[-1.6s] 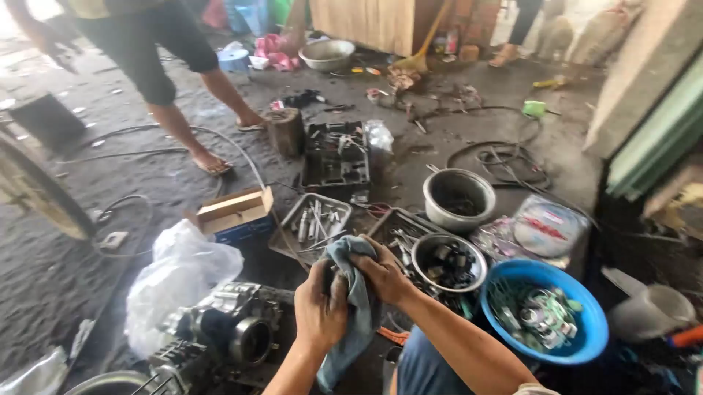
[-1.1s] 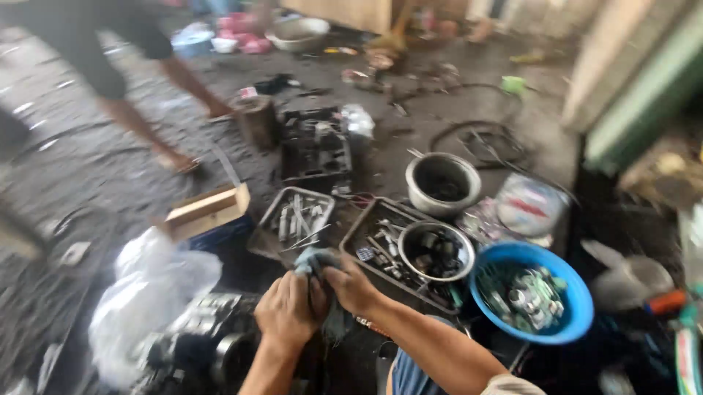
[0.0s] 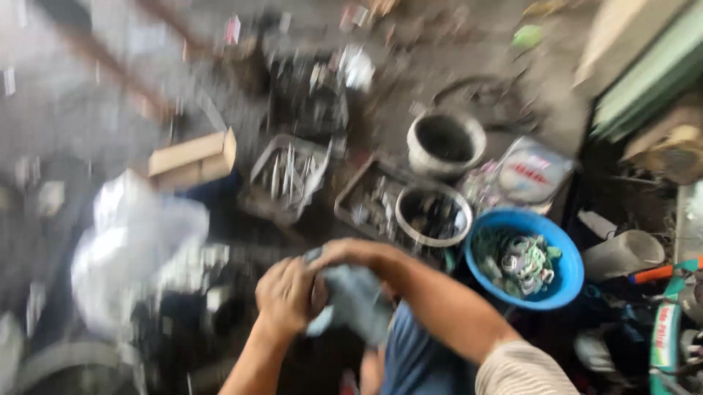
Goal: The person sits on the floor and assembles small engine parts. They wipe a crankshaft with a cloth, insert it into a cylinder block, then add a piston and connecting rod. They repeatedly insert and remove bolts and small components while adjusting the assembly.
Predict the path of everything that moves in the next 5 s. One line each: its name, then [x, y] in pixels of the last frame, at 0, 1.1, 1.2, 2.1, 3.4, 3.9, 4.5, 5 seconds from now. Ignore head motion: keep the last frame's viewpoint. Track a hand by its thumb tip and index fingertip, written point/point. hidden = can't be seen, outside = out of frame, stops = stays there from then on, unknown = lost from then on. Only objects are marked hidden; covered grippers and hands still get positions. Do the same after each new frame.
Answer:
blue-grey cloth: [351, 298] [337, 282] [327, 279] [353, 280] [336, 263] [329, 281] [335, 296] [402, 284]
steel camshaft with bearings: hidden [307, 237] [298, 234] [322, 239] [315, 261] hidden hidden [299, 307]
left hand: [318, 280]/[321, 267] [330, 257]/[309, 248] [327, 262]/[280, 247] [299, 239]/[301, 217] [304, 270]/[303, 263] [309, 269]/[311, 273] [318, 292]/[317, 288] [286, 327]/[274, 314]
right hand: [313, 269]/[320, 270] [294, 232]/[286, 239] [288, 234]/[280, 240] [338, 240]/[327, 240] [322, 230]/[319, 237] [321, 267]/[323, 253] [310, 276]/[309, 259] [339, 307]/[292, 276]

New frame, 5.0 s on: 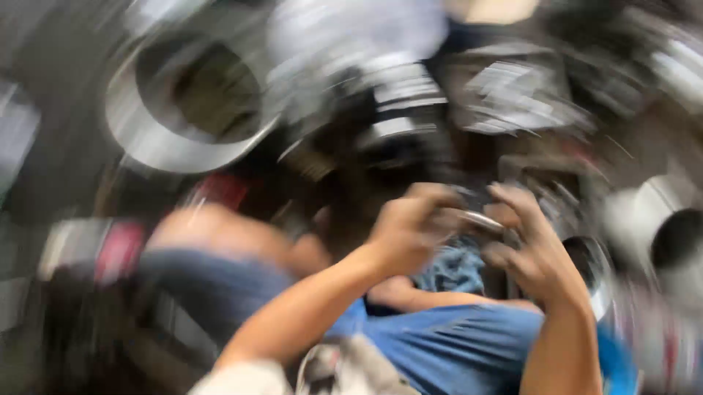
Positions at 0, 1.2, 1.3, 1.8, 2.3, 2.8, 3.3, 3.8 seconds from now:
steel camshaft with bearings: [475, 222] [369, 233] [360, 210] [367, 173] [379, 164] [389, 161] [386, 161] [382, 167]
left hand: [454, 224]/[458, 204] [213, 232]/[203, 255] [197, 246]/[194, 264] [263, 207]/[267, 196] [376, 174]/[376, 164] [386, 176]/[386, 165] [371, 171]/[372, 162] [372, 178]/[372, 169]
right hand: [497, 258]/[493, 191] [385, 227]/[377, 237] [374, 216]/[359, 211] [378, 183]/[353, 165] [393, 177]/[379, 156] [401, 177]/[395, 151] [403, 171]/[389, 153] [397, 175]/[385, 157]

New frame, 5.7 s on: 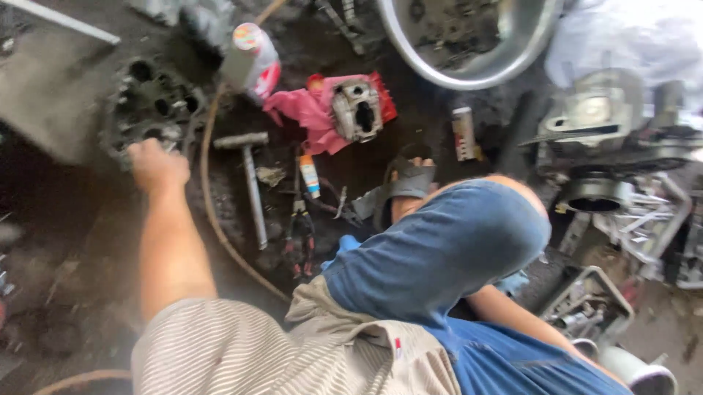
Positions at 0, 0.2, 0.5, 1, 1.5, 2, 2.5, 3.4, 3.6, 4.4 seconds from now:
steel camshaft with bearings: hidden hidden [538, 118] [359, 117] [332, 129] [320, 134] hidden hidden hidden hidden
steel camshaft with bearings: [167, 146] [167, 149] [162, 159] stops
finned metal cylinder head: [357, 108] [357, 108] [357, 108] [357, 111] [348, 123] [340, 135] [359, 135] stops
left hand: [174, 153]/[161, 152] [174, 159]/[148, 150] [322, 164]/[337, 151] [343, 122]/[342, 115] [333, 141]/[317, 123] [319, 138]/[315, 130] [341, 115]/[343, 129] [358, 131]/[355, 112] [357, 130]/[355, 118] [357, 127]/[354, 121]

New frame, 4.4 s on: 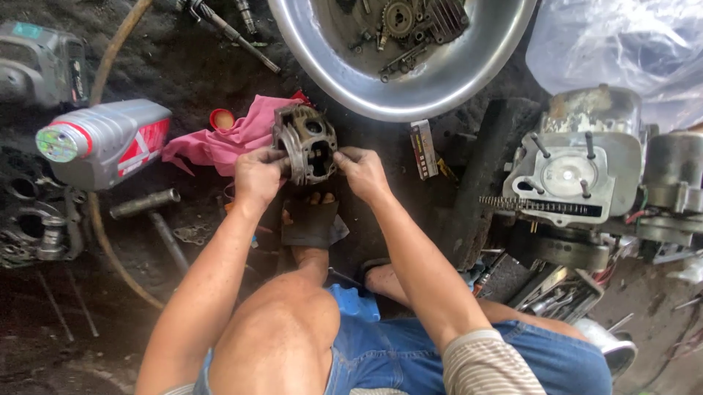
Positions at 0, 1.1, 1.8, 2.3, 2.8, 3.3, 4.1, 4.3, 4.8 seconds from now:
left hand: [292, 157]/[288, 149] [292, 151]/[289, 145] [293, 147]/[291, 140] [292, 146]/[292, 142] [293, 148]/[293, 145] [292, 144]/[293, 142] [288, 146]/[292, 147] [281, 136]/[286, 148] [277, 136]/[284, 153]
right hand: [333, 153]/[332, 153] [301, 175]/[333, 149] [296, 179]/[329, 150] [289, 182]/[329, 114] [286, 180]/[327, 111] [287, 181]/[329, 112] [289, 176]/[340, 117] [296, 176]/[323, 153] [299, 175]/[324, 155]

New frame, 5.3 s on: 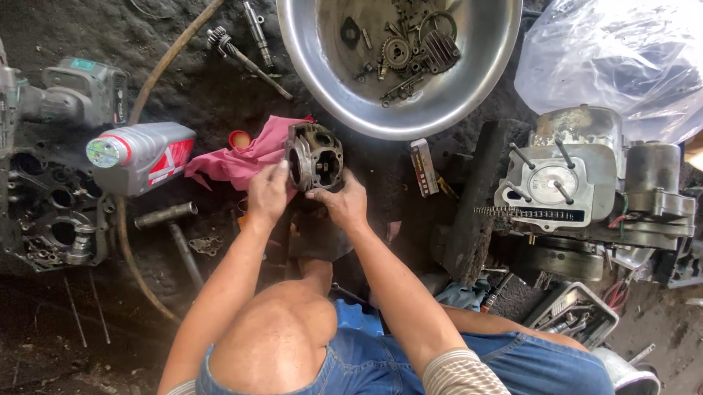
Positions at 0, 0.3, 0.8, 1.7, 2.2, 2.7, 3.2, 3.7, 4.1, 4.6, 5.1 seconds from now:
finned metal cylinder head: [315, 158] [315, 156] [300, 158] outside [492, 298] [506, 285] [489, 278] [500, 285] [498, 284] [492, 276] [492, 276]
left hand: [284, 162]/[292, 167] [291, 165]/[293, 178] [298, 225]/[300, 218] [137, 377]/[165, 290] [241, 298]/[247, 264] [339, 306]/[341, 257] [465, 307]/[481, 257] [488, 311]/[480, 267] [478, 306]/[481, 258] outside/[428, 364] [393, 62]/[385, 63]
right hand: [304, 192]/[328, 173] [306, 190]/[329, 173] [279, 187]/[335, 138] outside/[497, 322] [494, 321]/[471, 284] [507, 299]/[500, 288] [489, 281]/[485, 275] [508, 292]/[504, 282] [520, 292]/[504, 283] [540, 322]/[575, 317] [416, 329]/[404, 301]

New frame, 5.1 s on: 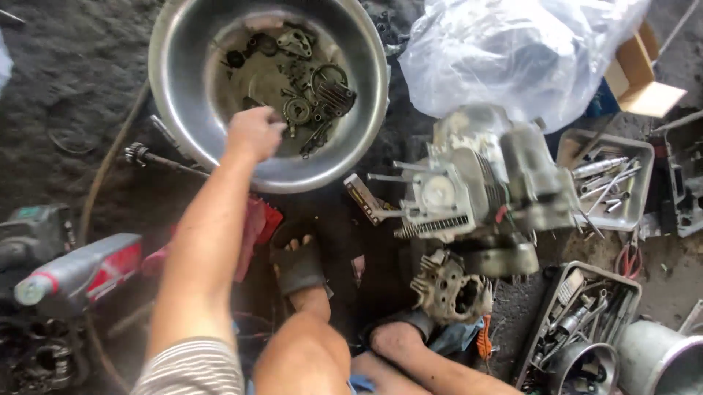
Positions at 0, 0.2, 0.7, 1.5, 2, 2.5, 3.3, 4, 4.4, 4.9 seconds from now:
round toothed sprocket: [297, 110] [297, 110] [297, 110] [297, 110] [264, 115] [228, 121] [238, 103] [238, 103] hidden hidden
small steel rocker arm: hidden hidden hidden [287, 124] [287, 124] [287, 124] [287, 124] [267, 135] [253, 144] [318, 341]
left hand: [283, 124]/[280, 126] [309, 120]/[308, 105] [234, 111]/[237, 109] [266, 104]/[263, 102] [247, 95]/[244, 101] [213, 113]/[220, 119] [242, 53]/[245, 47] [291, 146]/[296, 153] [268, 148]/[261, 153] [304, 348]/[333, 325]
right hand: [360, 372]/[351, 344] [360, 322]/[353, 316] [317, 251]/[312, 251] [334, 268]/[329, 271] [339, 265]/[335, 268] [332, 270]/[329, 273] [335, 258]/[330, 260] [322, 262]/[316, 266] [307, 242]/[300, 244] [325, 348]/[307, 324]

